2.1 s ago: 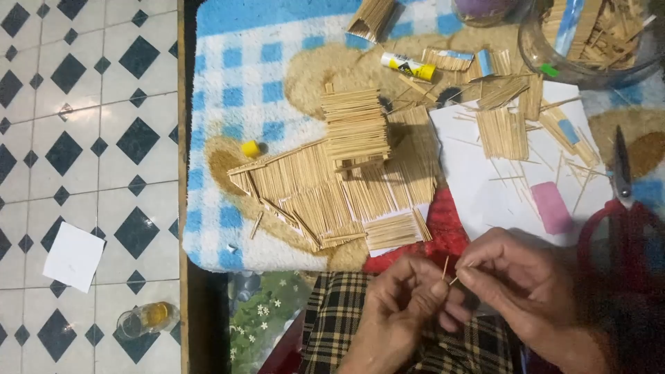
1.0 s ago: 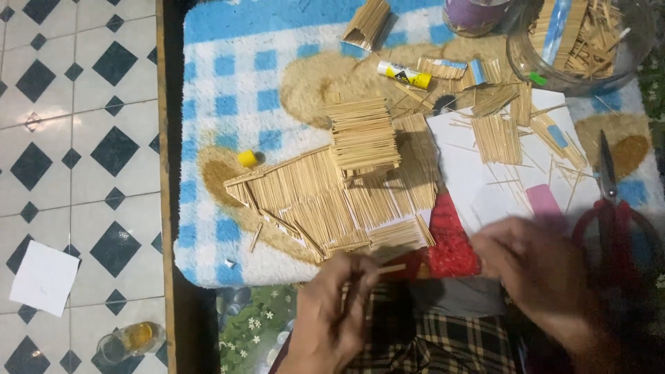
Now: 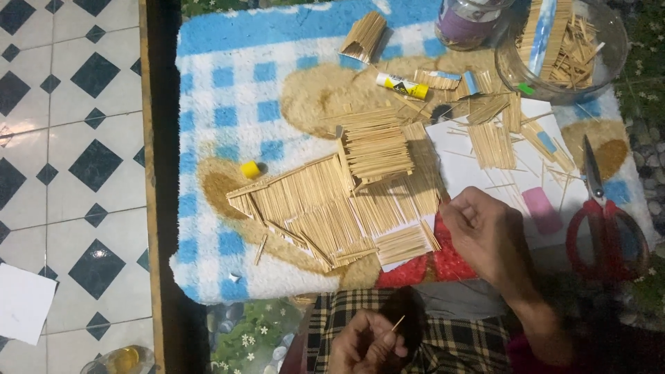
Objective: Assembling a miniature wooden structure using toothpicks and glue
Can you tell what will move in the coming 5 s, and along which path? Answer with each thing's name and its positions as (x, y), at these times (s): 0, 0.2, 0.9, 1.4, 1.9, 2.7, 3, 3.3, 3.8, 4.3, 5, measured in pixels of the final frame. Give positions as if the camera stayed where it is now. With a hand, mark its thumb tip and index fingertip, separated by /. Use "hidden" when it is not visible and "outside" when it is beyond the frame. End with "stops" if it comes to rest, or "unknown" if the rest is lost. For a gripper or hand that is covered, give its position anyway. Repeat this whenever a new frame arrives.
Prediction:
single toothpick: (397, 325) (397, 325) (397, 325) (397, 327) (398, 327) (453, 298) (502, 275) (503, 196) (468, 175) stops
left hand: (394, 331)/(390, 336) (394, 329)/(391, 335) (395, 331)/(392, 336) (394, 332)/(393, 337) (396, 333)/(393, 338) (448, 308)/(449, 309) (492, 285)/(494, 286) (429, 239)/(441, 197) (426, 214)/(436, 184) (430, 207)/(437, 181) (433, 203)/(441, 180)
right hand: (443, 209)/(455, 231) (444, 209)/(452, 227) (447, 212)/(455, 230) (446, 212)/(454, 232) (445, 214)/(451, 232) (470, 316)/(451, 292) (511, 277)/(501, 277) (515, 196)/(511, 197) (483, 173)/(482, 173) (478, 175)/(476, 171) (475, 171)/(474, 168)

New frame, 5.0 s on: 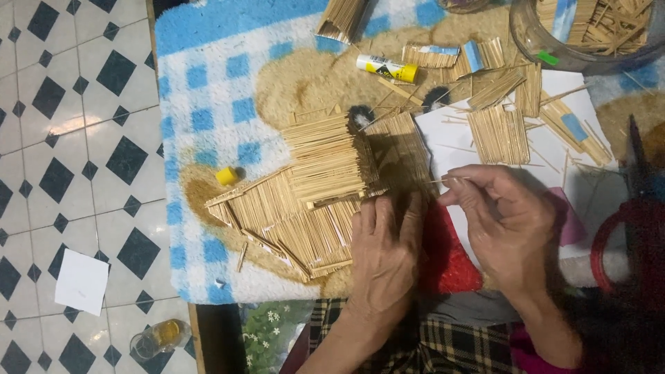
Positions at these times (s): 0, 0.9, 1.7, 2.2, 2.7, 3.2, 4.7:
single toothpick: (443, 181) (456, 223) (438, 347) (433, 272) (430, 217) (424, 209) (420, 212)
left hand: (408, 216)/(416, 190) (414, 249)/(412, 218) (397, 334)/(419, 323) (378, 351)/(371, 317) (382, 355)/(385, 326) stops
right hand: (454, 181)/(452, 178) (484, 226)/(465, 240) (462, 349)/(457, 348) (445, 329)/(443, 336) (430, 229)/(435, 237) (425, 222)/(430, 230) (420, 227)/(428, 235)

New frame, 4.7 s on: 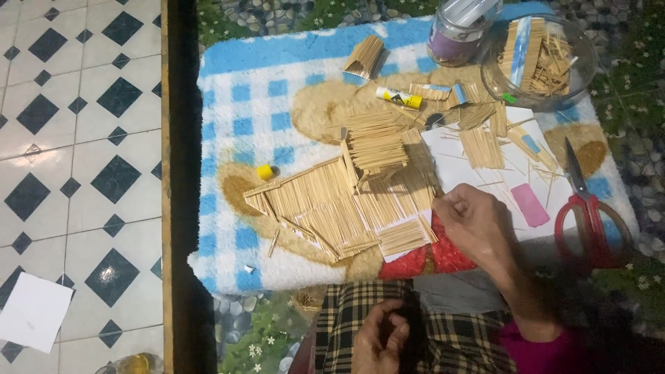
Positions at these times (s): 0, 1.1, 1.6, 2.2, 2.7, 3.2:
left hand: (403, 328)/(403, 306) (405, 328)/(403, 307) (404, 328)/(402, 306) (409, 334)/(410, 314) (422, 336)/(418, 313) (415, 350)/(410, 347)
right hand: (437, 203)/(442, 212) (455, 216)/(447, 210) (456, 163)/(458, 158) (521, 151)/(521, 151) (507, 213)/(501, 220) (436, 341)/(438, 338)

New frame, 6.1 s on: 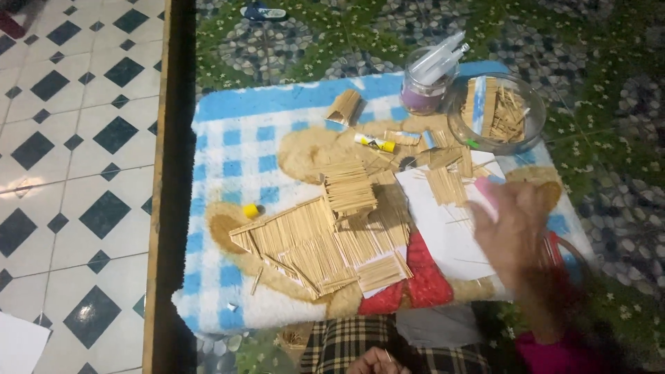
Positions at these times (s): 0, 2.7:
pink rectangular block: (485, 190) (499, 207)
square panel of glued toothpicks: (447, 186) (428, 180)
right hand: (470, 205)/(486, 191) (427, 190)/(443, 182)

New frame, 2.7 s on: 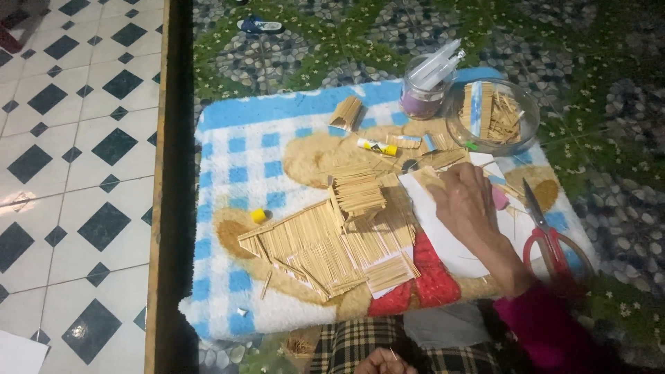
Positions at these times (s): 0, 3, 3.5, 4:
right hand: (430, 190)/(445, 182) (444, 184)/(449, 188) (456, 174)/(457, 181) (491, 189)/(493, 199)

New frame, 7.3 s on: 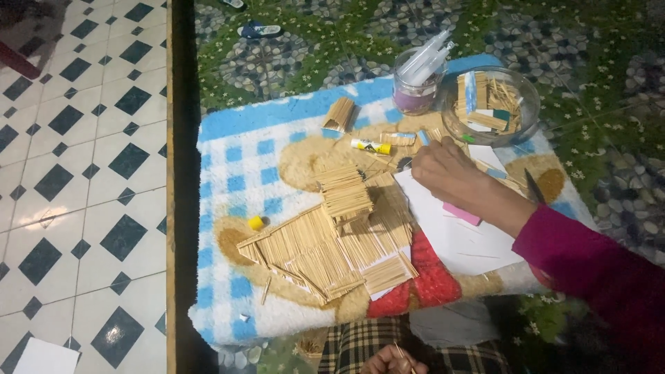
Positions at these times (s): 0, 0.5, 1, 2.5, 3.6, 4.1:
small bunch of loose toothpicks: (403, 357) (406, 361) outside outside outside outside
left hand: (410, 360)/(411, 363) (410, 359)/(416, 364) (413, 359)/(424, 363) outside outside outside
right hand: (441, 161)/(436, 175) (465, 150)/(465, 152) (474, 219)/(483, 230) outside outside outside

